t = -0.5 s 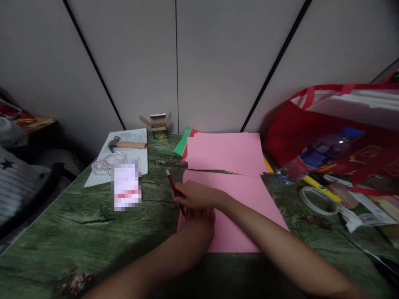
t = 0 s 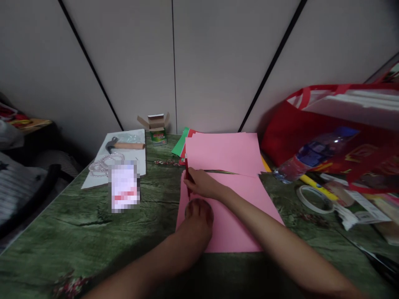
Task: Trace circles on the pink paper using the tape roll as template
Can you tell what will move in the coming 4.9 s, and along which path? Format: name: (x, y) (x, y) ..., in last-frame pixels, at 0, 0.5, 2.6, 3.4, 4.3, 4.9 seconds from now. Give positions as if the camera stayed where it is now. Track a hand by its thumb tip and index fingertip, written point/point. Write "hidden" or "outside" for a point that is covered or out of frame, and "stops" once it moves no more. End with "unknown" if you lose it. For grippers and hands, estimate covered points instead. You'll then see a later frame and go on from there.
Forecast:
red pencil: (188, 178) (199, 174) (292, 151) (227, 177) (227, 182) (216, 189)
thin tape roll: (202, 213) (201, 212) (197, 209) (200, 212) (192, 193) (196, 191)
stack of pink paper: (229, 211) (229, 211) (229, 211) (228, 212) (229, 219) (230, 216)
pink paper sheet: (223, 153) (223, 153) (243, 147) (222, 153) stops
left hand: (201, 225)/(208, 209) (200, 223)/(208, 209) (201, 225)/(203, 193) (206, 231)/(207, 196) (196, 205)/(206, 190) (204, 210)/(207, 196)
right hand: (187, 181)/(186, 182) (194, 179)/(197, 180) (291, 150)/(291, 147) (222, 177)/(221, 177) (219, 184)/(219, 183) (208, 189)/(208, 189)

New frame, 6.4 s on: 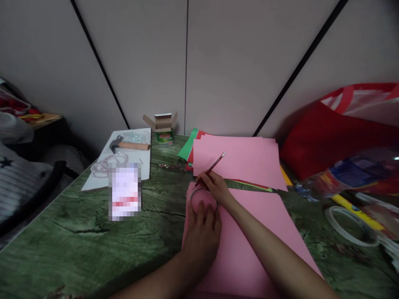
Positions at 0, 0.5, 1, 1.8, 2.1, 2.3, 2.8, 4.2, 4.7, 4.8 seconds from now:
red pencil: (210, 169) (200, 172) (198, 171) (182, 174) (187, 170) (192, 167) (217, 167) (235, 180) (245, 184) (244, 185)
left hand: (216, 227)/(218, 213) (216, 228)/(219, 213) (216, 229)/(220, 212) (215, 226)/(218, 212) (215, 227)/(218, 213) (217, 227)/(218, 214) (216, 226)/(217, 214) (206, 212)/(216, 208) (201, 208)/(213, 201) (201, 207)/(213, 201)
right hand: (201, 174)/(199, 181) (193, 179)/(190, 173) (193, 181)/(188, 173) (182, 183)/(174, 181) (186, 178)/(178, 175) (190, 174)/(185, 174) (212, 174)/(208, 171) (229, 185)/(226, 187) (234, 186)/(233, 188) (232, 187)/(231, 189)

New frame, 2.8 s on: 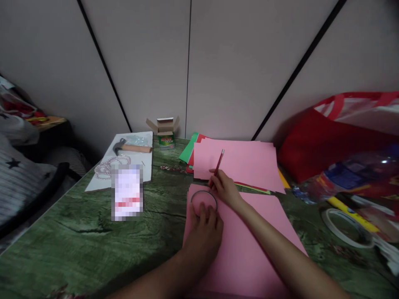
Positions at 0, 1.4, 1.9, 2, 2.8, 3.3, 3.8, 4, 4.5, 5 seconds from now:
red pencil: (217, 169) (234, 182) (244, 185) (243, 186) (242, 231) (209, 259) (208, 255) (217, 257) (236, 252) (250, 246)
left hand: (216, 227)/(217, 215) (207, 213)/(216, 209) (202, 209)/(213, 202) (202, 208)/(213, 202) (206, 207)/(214, 204) (207, 209)/(212, 206) (207, 209)/(211, 205) (207, 209)/(214, 204) stops
right hand: (212, 175)/(208, 173) (228, 187)/(225, 188) (233, 188)/(232, 190) (231, 188)/(230, 190) (226, 230)/(222, 228) (201, 244)/(193, 234) (205, 247)/(195, 235) (212, 251)/(201, 237) (227, 249)/(216, 237) (237, 238)/(230, 230)

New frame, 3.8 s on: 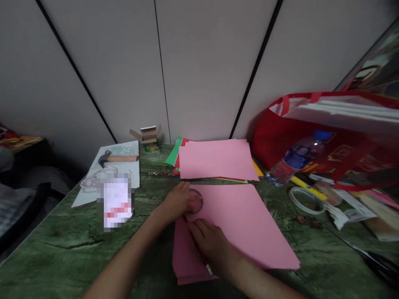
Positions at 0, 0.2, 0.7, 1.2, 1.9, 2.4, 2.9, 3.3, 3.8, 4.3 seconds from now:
red pencil: (198, 246) (206, 246) (219, 237) (229, 229) (254, 213) (278, 232) (276, 231) (249, 209) (240, 202) (238, 201)
thin tape roll: (192, 201) (192, 201) (192, 201) (192, 201) (192, 200) (190, 191) (219, 203) (219, 200) stops
left hand: (194, 206)/(198, 201) (194, 206)/(200, 200) (193, 205)/(200, 200) (193, 205)/(201, 199) (194, 209)/(192, 208) (191, 201)/(192, 205) (216, 223)/(224, 214) (214, 220)/(225, 210) (217, 221)/(226, 214) (217, 222)/(225, 213)
right hand: (195, 240)/(185, 231) (201, 242)/(190, 231) (212, 236)/(202, 227) (219, 224)/(212, 219) (245, 211)/(235, 203) (263, 237)/(260, 214) (261, 235)/(257, 213) (236, 215)/(233, 199) (229, 212)/(229, 198) (228, 209)/(225, 194)

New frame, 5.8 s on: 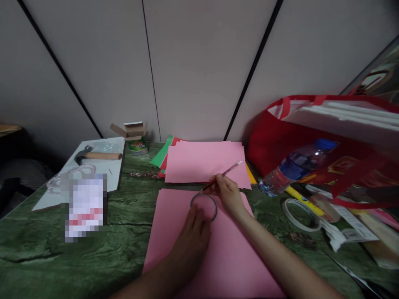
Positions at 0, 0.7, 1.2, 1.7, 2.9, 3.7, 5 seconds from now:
red pencil: (221, 176) (204, 177) (201, 175) (189, 173) (184, 179) (197, 171) (232, 189)
left hand: (200, 234)/(208, 221) (199, 233)/(211, 219) (201, 234)/(211, 219) (199, 233)/(212, 218) (201, 232)/(211, 218) (204, 231)/(216, 211) (202, 228)/(215, 217)
right hand: (217, 175)/(210, 182) (196, 181)/(196, 187) (193, 185)/(192, 181) (191, 191)/(185, 184) (189, 195)/(185, 192) (195, 188)/(194, 184) (218, 193)/(218, 193)

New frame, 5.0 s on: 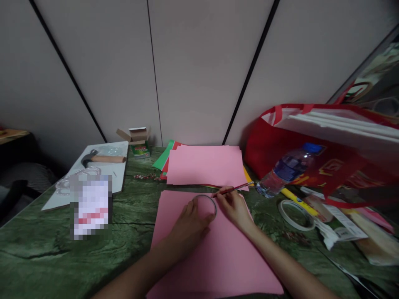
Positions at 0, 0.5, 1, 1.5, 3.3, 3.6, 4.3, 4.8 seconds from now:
red pencil: (231, 189) (240, 208) (244, 235) (243, 242) (225, 258) (208, 254) (204, 251) (215, 258)
left hand: (203, 227)/(215, 216) (200, 217)/(209, 220) (202, 215)/(206, 222) (206, 213)/(211, 215) (203, 213)/(207, 213) (201, 213)/(206, 214) (202, 211)/(207, 212) (203, 209)/(207, 213)
right hand: (218, 193)/(218, 193) (221, 204)/(220, 203) (224, 220)/(221, 217) (219, 239)/(217, 242) (214, 244)/(209, 239) (202, 241)/(194, 235) (206, 251)/(195, 230) (213, 257)/(203, 247)

